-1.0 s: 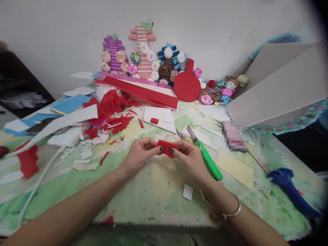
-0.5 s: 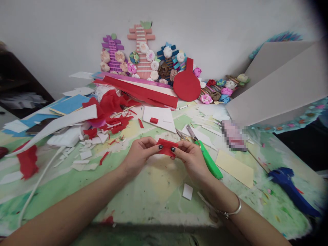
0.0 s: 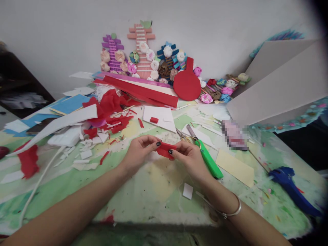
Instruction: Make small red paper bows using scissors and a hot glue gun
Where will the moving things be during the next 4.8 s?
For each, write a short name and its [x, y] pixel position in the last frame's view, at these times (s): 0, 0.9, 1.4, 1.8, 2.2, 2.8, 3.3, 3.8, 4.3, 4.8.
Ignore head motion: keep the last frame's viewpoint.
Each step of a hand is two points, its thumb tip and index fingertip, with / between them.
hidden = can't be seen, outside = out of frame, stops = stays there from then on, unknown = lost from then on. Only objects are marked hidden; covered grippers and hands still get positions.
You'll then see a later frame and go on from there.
small folded red paper piece: [166, 150] [166, 149] [165, 153] [165, 154] [164, 154] [163, 154] [164, 157] [164, 148] stops
left hand: [161, 143]/[159, 144] [164, 142]/[158, 145] [169, 150]/[169, 149] [169, 150]/[168, 151] [168, 150]/[169, 153] [168, 155]/[167, 155] [166, 160]/[165, 164] [164, 153]/[166, 152] [163, 152]/[162, 143] [158, 147]/[162, 146]
right hand: [169, 151]/[172, 153] [171, 149]/[172, 146] [169, 150]/[168, 147] [168, 152]/[167, 148] [169, 155]/[165, 151] [170, 153]/[166, 145] [169, 154]/[166, 157] [173, 149]/[172, 156] stops

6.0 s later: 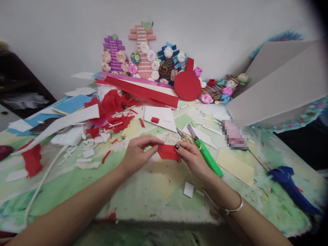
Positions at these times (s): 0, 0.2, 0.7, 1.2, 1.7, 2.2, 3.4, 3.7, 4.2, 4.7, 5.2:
left hand: [159, 145]/[163, 145] [158, 144]/[163, 143] [157, 143]/[161, 138] [168, 149]/[167, 150] [168, 151]/[169, 150] [162, 149]/[168, 151] [167, 151]/[167, 149] [168, 152]/[168, 149] [167, 151]/[167, 149] [167, 153]/[167, 152] [166, 154]/[167, 152]
right hand: [175, 147]/[178, 156] [176, 146]/[177, 156] [176, 147]/[175, 155] [173, 151]/[170, 156] [174, 150]/[173, 156] [177, 147]/[173, 142] [171, 152]/[170, 150] [174, 152]/[172, 149] [175, 153]/[174, 149] stops

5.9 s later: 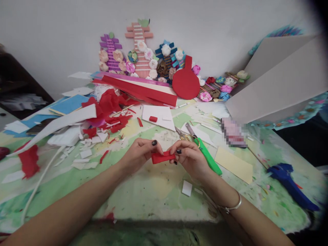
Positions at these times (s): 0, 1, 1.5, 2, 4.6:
small folded red paper piece: [163, 156] [165, 148] [163, 150] [164, 148] [161, 158]
blue hot glue gun: [287, 182] [287, 182] [287, 182] [287, 182] outside
left hand: [159, 144]/[162, 155] [166, 150]/[161, 146] [160, 152]/[164, 155] [164, 155]/[167, 143] [160, 162]/[162, 162]
right hand: [179, 155]/[173, 154] [170, 149]/[168, 144] [172, 152]/[170, 156] [174, 151]/[172, 153] [320, 193]/[317, 192]

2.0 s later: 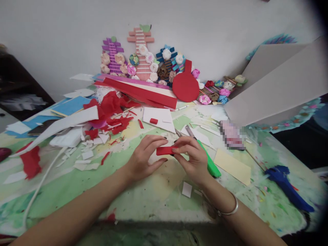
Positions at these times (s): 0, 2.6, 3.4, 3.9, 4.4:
small folded red paper piece: [165, 150] [162, 159] [162, 156] stops
blue hot glue gun: [284, 184] outside [186, 174] [182, 173] [182, 173]
left hand: [166, 157]/[168, 145] [161, 163]/[163, 163] [159, 161]/[163, 159] stops
right hand: [175, 153]/[173, 154] [314, 194]/[311, 193] [179, 181]/[176, 189] [175, 180]/[174, 191] [175, 180]/[175, 193]

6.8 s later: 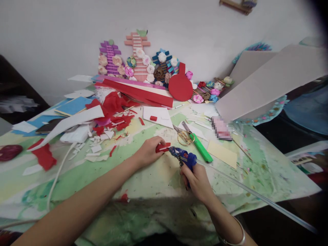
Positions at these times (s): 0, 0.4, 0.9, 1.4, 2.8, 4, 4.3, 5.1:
small folded red paper piece: [163, 147] [164, 146] [165, 143] [167, 141] [167, 143] [168, 144] [168, 145] [171, 142]
blue hot glue gun: hidden [193, 158] [243, 155] hidden [246, 160] stops
left hand: [163, 150]/[165, 147] [162, 151]/[164, 146] [165, 148]/[164, 142] [166, 147]/[164, 139] [168, 143]/[167, 141] [166, 144]/[165, 144] stops

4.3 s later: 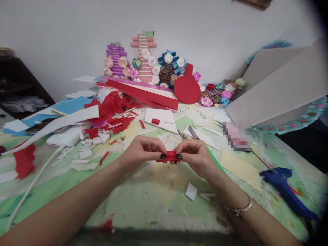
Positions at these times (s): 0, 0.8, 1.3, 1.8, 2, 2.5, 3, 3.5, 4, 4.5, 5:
small folded red paper piece: [170, 156] [173, 152] [172, 150] [167, 150] [171, 151] [170, 153] [167, 152] [170, 154] [173, 148] [172, 150] [170, 147]
left hand: [167, 156]/[165, 156] [168, 155]/[167, 155] [168, 154]/[165, 156] [166, 152]/[172, 147] [167, 152]/[172, 149] [169, 153]/[175, 152] [168, 151]/[173, 150] [169, 152]/[176, 152] [166, 148]/[173, 146] [166, 152]/[174, 151] [164, 146]/[167, 142]
right hand: [177, 157]/[178, 153] [181, 145]/[178, 143] [172, 155]/[170, 146] [173, 153]/[171, 144] [172, 155]/[170, 145] [172, 154]/[170, 145] [172, 155]/[171, 145] [171, 155]/[169, 144] [173, 151]/[174, 141] [170, 153]/[170, 149] [173, 149]/[177, 147]

